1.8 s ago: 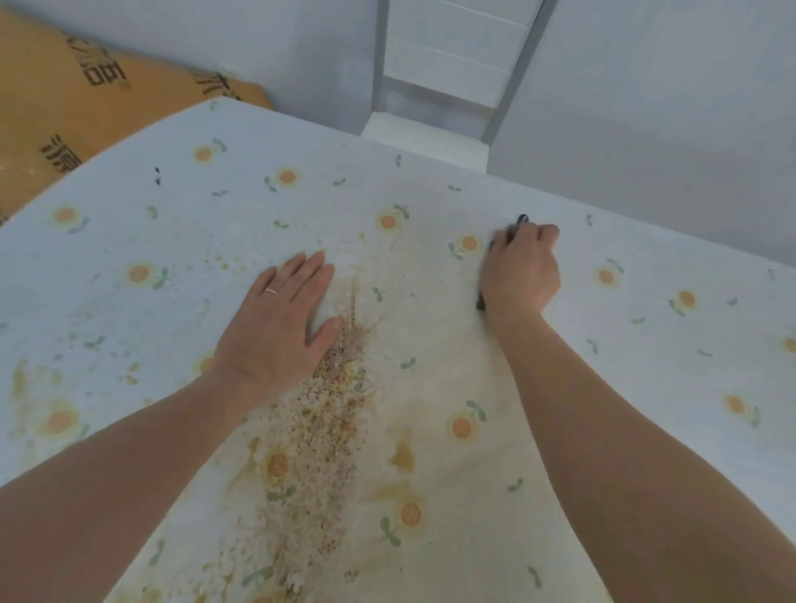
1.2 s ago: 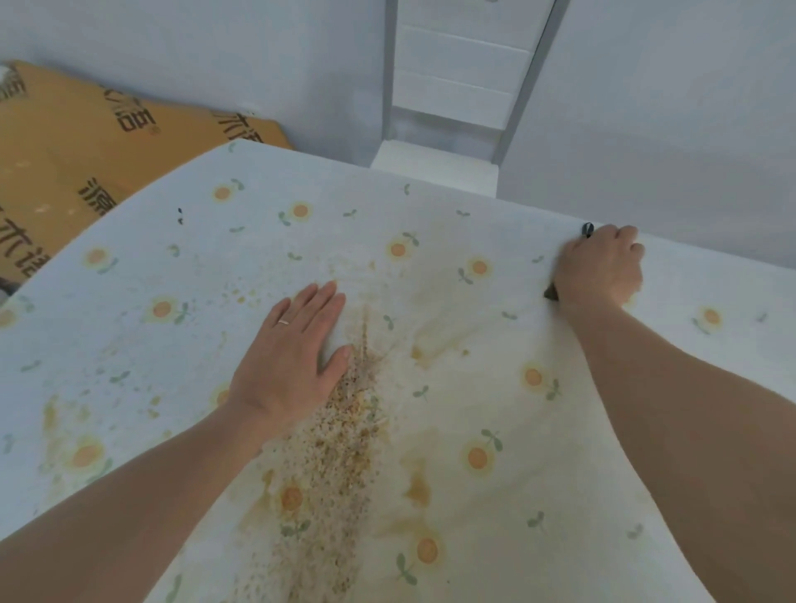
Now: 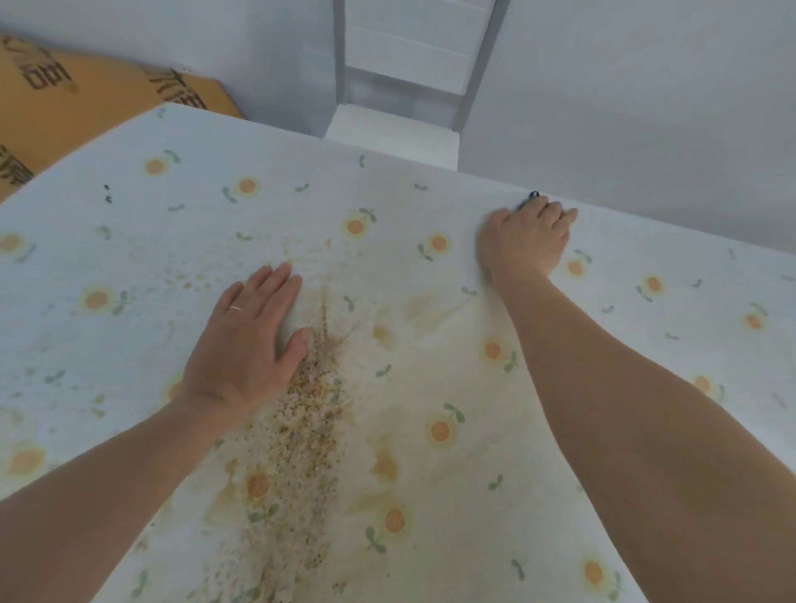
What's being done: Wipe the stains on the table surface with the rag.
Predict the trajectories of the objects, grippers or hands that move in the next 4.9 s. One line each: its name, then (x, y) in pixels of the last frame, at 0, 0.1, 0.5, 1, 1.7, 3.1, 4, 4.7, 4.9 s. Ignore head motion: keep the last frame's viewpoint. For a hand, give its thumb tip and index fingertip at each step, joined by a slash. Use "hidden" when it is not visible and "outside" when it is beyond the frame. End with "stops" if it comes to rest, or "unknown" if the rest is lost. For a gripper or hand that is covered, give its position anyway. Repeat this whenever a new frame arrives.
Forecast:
dark gray-green rag: (531, 200) (489, 222) (513, 200) (458, 239) (377, 332) (323, 243) (330, 183) (312, 239) (315, 315)
left hand: (303, 326)/(290, 276) (302, 324)/(288, 273) (301, 326)/(289, 274) (301, 327)/(288, 273) (301, 322)/(287, 273) (293, 320)/(289, 274) (290, 317)/(286, 274) (277, 321)/(283, 276) (279, 323)/(286, 277)
right hand: (515, 216)/(546, 204) (456, 198)/(482, 179) (517, 213)/(528, 205) (469, 256)/(463, 239) (365, 359)/(368, 319) (332, 252)/(331, 214) (339, 194)/(344, 172) (326, 250)/(325, 217) (329, 333)/(323, 295)

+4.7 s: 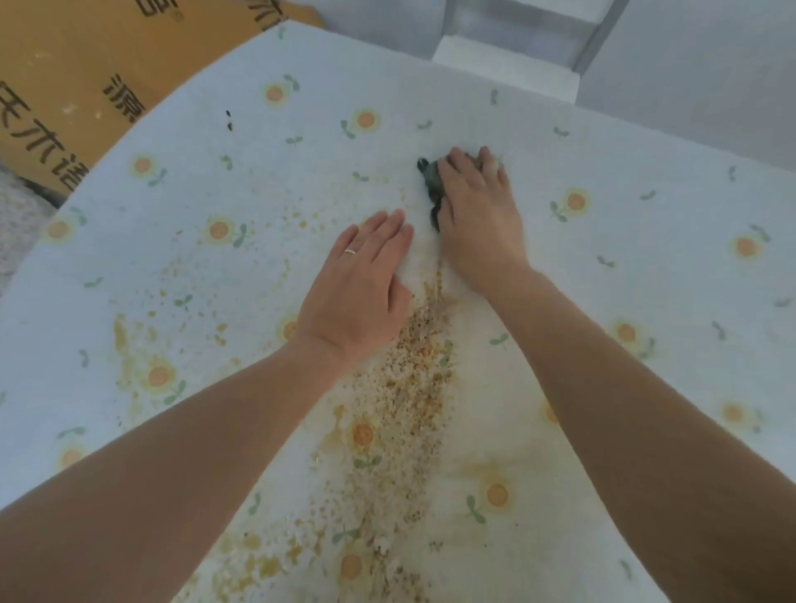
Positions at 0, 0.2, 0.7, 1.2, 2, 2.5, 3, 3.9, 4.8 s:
dark gray-green rag: (434, 185) (431, 271) (459, 343) (432, 331) (421, 402) (402, 445) (447, 292) (360, 470) (427, 348)
right hand: (449, 199)/(449, 161) (445, 292)/(439, 249) (463, 373)/(461, 326) (441, 360)/(432, 314) (430, 422)/(410, 369) (411, 477)/(396, 426) (469, 314)/(456, 274) (378, 515)/(347, 472) (437, 360)/(400, 344)

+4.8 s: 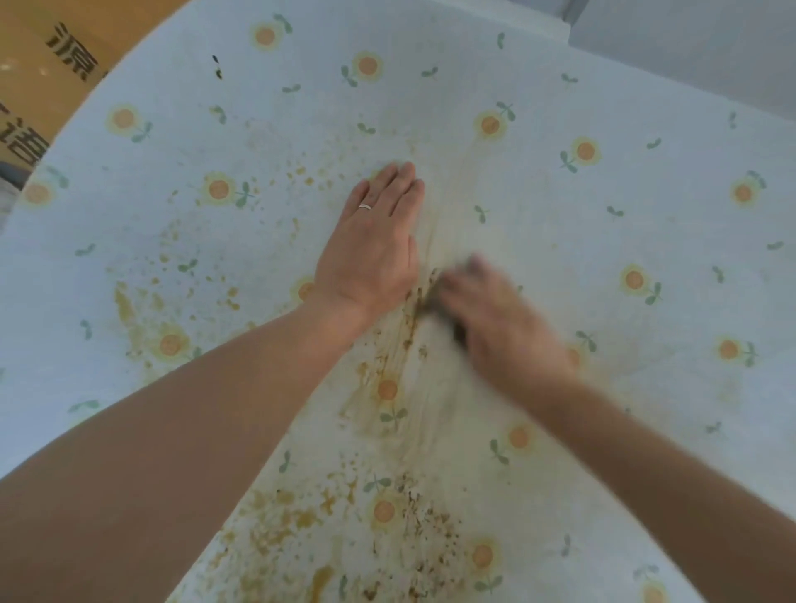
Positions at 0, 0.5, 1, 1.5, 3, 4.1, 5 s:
dark gray-green rag: (445, 303) (419, 368) (420, 323) (476, 277) (368, 598) outside (441, 566)
left hand: (404, 227)/(413, 178) (408, 224)/(414, 176) (403, 229)/(410, 180) (398, 261)/(407, 212) (297, 462)/(318, 395) stops
right hand: (455, 315)/(418, 301) (435, 377)/(409, 357) (415, 331)/(417, 305) (476, 258)/(482, 259) (381, 569)/(384, 574) outside (441, 526)/(464, 538)

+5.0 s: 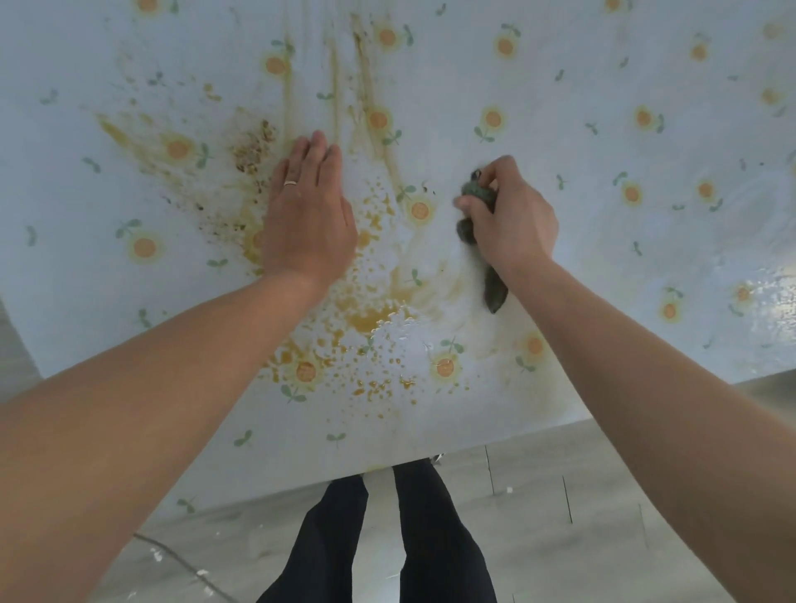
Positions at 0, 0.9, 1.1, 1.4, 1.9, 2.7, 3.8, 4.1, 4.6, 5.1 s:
dark gray-green rag: (479, 228) (490, 303) (469, 217) (469, 252) (472, 225) (431, 201) (574, 291) (428, 329) (397, 353) (410, 343)
right hand: (466, 194)/(486, 192) (486, 275)/(503, 290) (474, 181)/(489, 199) (462, 214)/(481, 229) (467, 183)/(483, 198) (433, 172)/(437, 182) (572, 278)/(584, 291) (426, 327)/(444, 336) (394, 365)/(404, 380) (414, 357)/(422, 364)

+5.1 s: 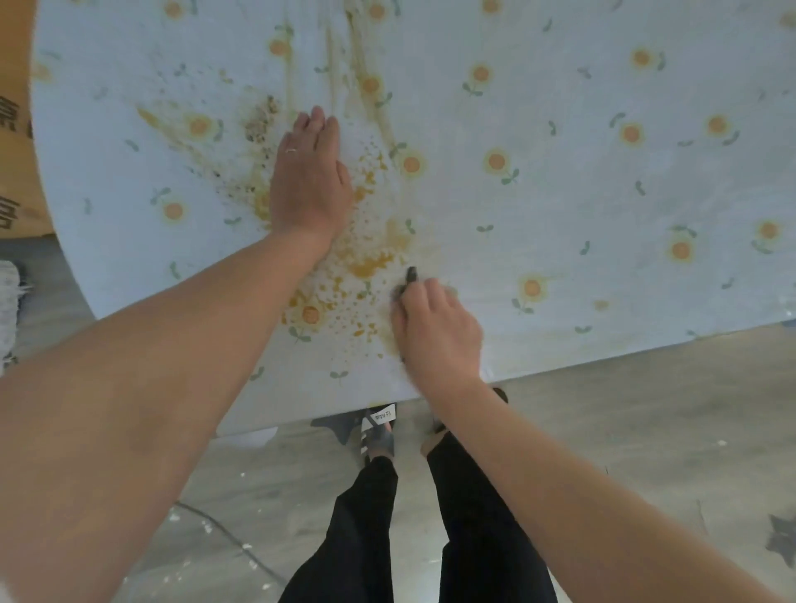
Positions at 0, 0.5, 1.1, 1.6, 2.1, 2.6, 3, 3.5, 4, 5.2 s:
dark gray-green rag: (405, 287) (467, 166) (419, 103) (363, 195) (338, 136) (343, 15) (382, 36) (376, 43) (327, 99) outside
left hand: (330, 157)/(324, 115) (248, 111)/(220, 75) (259, 74)/(235, 41) (251, 75)/(237, 45) (253, 75)/(239, 49) (254, 7)/outside (252, 1)/outside outside (247, 3)/outside outside
right hand: (410, 300)/(418, 306) (469, 160)/(479, 166) (413, 89)/(430, 102) (360, 185)/(378, 200) (337, 131)/(351, 145) outside/(352, 13) (379, 26)/(395, 45) (373, 36)/(391, 49) (326, 100)/(344, 111) outside

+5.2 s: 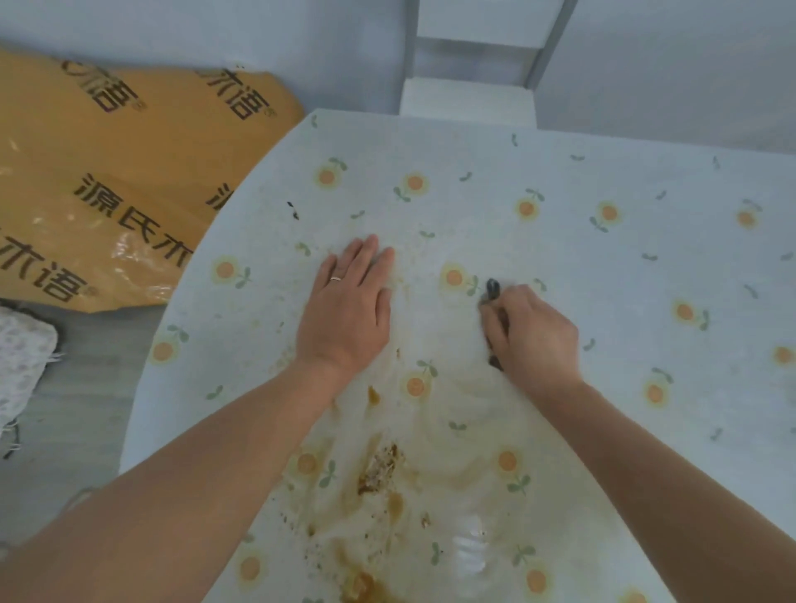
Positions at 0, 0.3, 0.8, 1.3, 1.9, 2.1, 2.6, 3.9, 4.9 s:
dark gray-green rag: (496, 311) (481, 181) (486, 207) (516, 195) (486, 190) (472, 162) (474, 180) (457, 198) (279, 167)
left hand: (383, 286)/(382, 248) (381, 285)/(382, 247) (379, 285)/(381, 248) (380, 288)/(382, 249) (380, 288)/(382, 250) (380, 287)/(384, 249) (381, 288)/(383, 250) (376, 293)/(382, 258) (246, 341)/(251, 293)
right hand: (492, 304)/(507, 319) (478, 173)/(493, 177) (505, 172)/(511, 183) (526, 169)/(534, 181) (485, 165)/(497, 178) (493, 126)/(501, 130) (478, 160)/(487, 173) (455, 181)/(470, 190) (279, 143)/(286, 151)

